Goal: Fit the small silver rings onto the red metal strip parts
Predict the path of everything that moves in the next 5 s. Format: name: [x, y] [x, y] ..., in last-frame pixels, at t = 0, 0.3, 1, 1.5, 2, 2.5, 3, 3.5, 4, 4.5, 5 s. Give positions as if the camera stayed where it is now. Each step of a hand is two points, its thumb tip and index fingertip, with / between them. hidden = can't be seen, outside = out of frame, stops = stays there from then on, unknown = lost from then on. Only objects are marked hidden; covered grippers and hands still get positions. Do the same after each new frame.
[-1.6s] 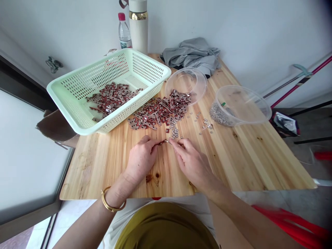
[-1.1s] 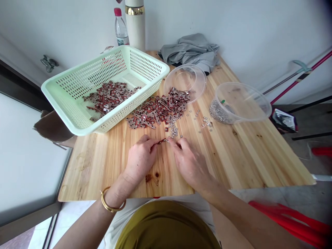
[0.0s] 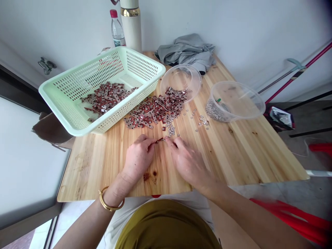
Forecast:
small red-handled screwdriver: [172, 142] [176, 145] [164, 148] [169, 151] [166, 150] [182, 138] [171, 134] [157, 143] [157, 151] [164, 147] [157, 148]
red metal strip: [158, 140] [157, 141] [157, 141] [158, 140] [158, 141] [157, 140] [158, 143] [152, 143] [151, 143] [154, 142] [156, 141]
left hand: [152, 143]/[157, 142] [152, 144]/[157, 142] [152, 144]/[156, 142] [152, 144]/[156, 142] [152, 143]/[157, 143] [152, 144]/[153, 144] [150, 144]/[155, 144] [147, 144]/[153, 146] [147, 145]/[152, 146] stops
right hand: [177, 150]/[165, 138] [177, 149]/[167, 135] [169, 153]/[158, 143] [170, 152]/[159, 145] [169, 153]/[159, 143] [178, 140]/[174, 136] [170, 135]/[169, 137] [158, 144]/[157, 147] [159, 151]/[152, 148] [162, 150]/[155, 141] [162, 153]/[155, 144]

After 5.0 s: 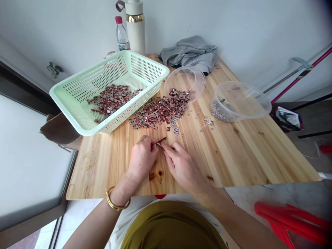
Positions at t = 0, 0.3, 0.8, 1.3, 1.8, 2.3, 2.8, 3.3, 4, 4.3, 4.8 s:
small red-handled screwdriver: [162, 148] [161, 148] [163, 147] [164, 149] [182, 151] [191, 145] [192, 138] [180, 149] [191, 131] [179, 134] [186, 130]
red metal strip: hidden hidden hidden hidden hidden hidden [160, 135] [168, 142] [160, 148] stops
left hand: [152, 145]/[155, 147] [152, 145]/[156, 146] [152, 145]/[155, 146] [152, 144]/[155, 146] [108, 107]/[110, 97] [147, 127]/[151, 125] [159, 135]/[161, 137] [172, 145]/[166, 146] [153, 149]/[156, 152] stops
right hand: [168, 153]/[160, 144] [167, 154]/[159, 145] [168, 151]/[161, 147] [167, 151]/[160, 148] [180, 151]/[174, 146] [188, 145]/[182, 142] [188, 137]/[183, 135] [173, 149]/[170, 150] [188, 131]/[187, 135] [193, 136]/[186, 139] [186, 130]/[187, 136]

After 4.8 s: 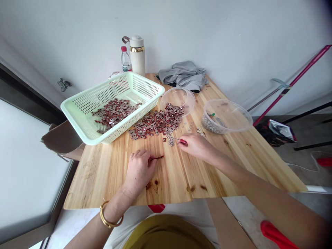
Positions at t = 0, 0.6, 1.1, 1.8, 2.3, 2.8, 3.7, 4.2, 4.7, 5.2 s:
small red-handled screwdriver: [181, 141] [175, 141] [166, 150] [181, 148] [175, 141] [157, 152] [183, 138] [174, 140] [172, 148] [174, 149]
left hand: [152, 159]/[154, 161] [153, 159]/[154, 160] [154, 157]/[156, 155] [154, 157]/[155, 157] [153, 157]/[153, 157] [153, 156]/[155, 156] [153, 156]/[153, 157] stops
right hand: [181, 142]/[182, 147] [172, 143]/[173, 147] [163, 152]/[164, 155] [175, 148]/[173, 147] [173, 143]/[174, 146] [160, 153]/[160, 157] [179, 138]/[179, 142] [173, 140]/[173, 143] [172, 149]/[172, 152] [172, 150]/[173, 153]

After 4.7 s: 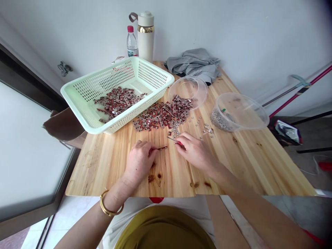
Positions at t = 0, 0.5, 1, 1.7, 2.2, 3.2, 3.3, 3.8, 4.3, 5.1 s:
small red-handled screwdriver: [177, 142] [180, 143] [160, 147] [160, 148] [167, 150] [162, 153] [162, 154] stops
red metal strip: [161, 148] [161, 148] [156, 149] [154, 149] [157, 149] [160, 147] [160, 146] [158, 146] [162, 145] [163, 145]
right hand: [178, 143]/[177, 146] [177, 144]/[177, 148] [160, 148]/[161, 151] [159, 148]/[159, 153] [166, 154]/[159, 147] [168, 159]/[158, 152] [167, 158]/[158, 153] [170, 157]/[161, 152] stops

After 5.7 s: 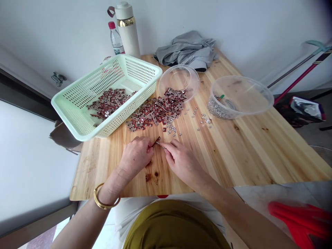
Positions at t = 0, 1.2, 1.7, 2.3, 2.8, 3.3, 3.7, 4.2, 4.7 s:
small red-handled screwdriver: [163, 147] [165, 146] [162, 145] [164, 143] [165, 142] [165, 143] [175, 138] [189, 131] [181, 132]
left hand: [148, 148]/[150, 148] [152, 142]/[150, 142] [152, 142]/[151, 144] [151, 142]/[153, 140] [151, 142]/[155, 138] [151, 141]/[155, 139] [149, 139]/[151, 137] [158, 127]/[161, 127] [159, 131]/[164, 131]
right hand: [167, 150]/[159, 145] [169, 148]/[160, 143] [165, 147]/[157, 142] [167, 146]/[159, 140] [169, 145]/[160, 138] [168, 146]/[159, 139] [176, 139]/[167, 134] [183, 130]/[179, 128] [179, 132]/[176, 133]

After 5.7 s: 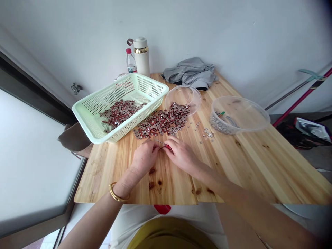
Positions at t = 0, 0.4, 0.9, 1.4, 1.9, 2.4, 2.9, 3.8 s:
small red-handled screwdriver: [167, 147] [166, 148] [169, 157] [171, 155] [167, 152] [167, 153] [169, 151] [181, 141]
left hand: [156, 148]/[160, 149] [156, 147]/[158, 150] [156, 151]/[157, 151] [158, 149]/[157, 152] [157, 148]/[158, 150] [157, 148]/[158, 150] [155, 146]/[156, 148] [154, 136]/[154, 137]
right hand: [165, 146]/[164, 149] [165, 148]/[164, 152] [167, 155]/[161, 153] [173, 155]/[165, 150] [170, 155]/[163, 151] [170, 155]/[163, 152] [172, 152]/[165, 150] [178, 142]/[177, 144]

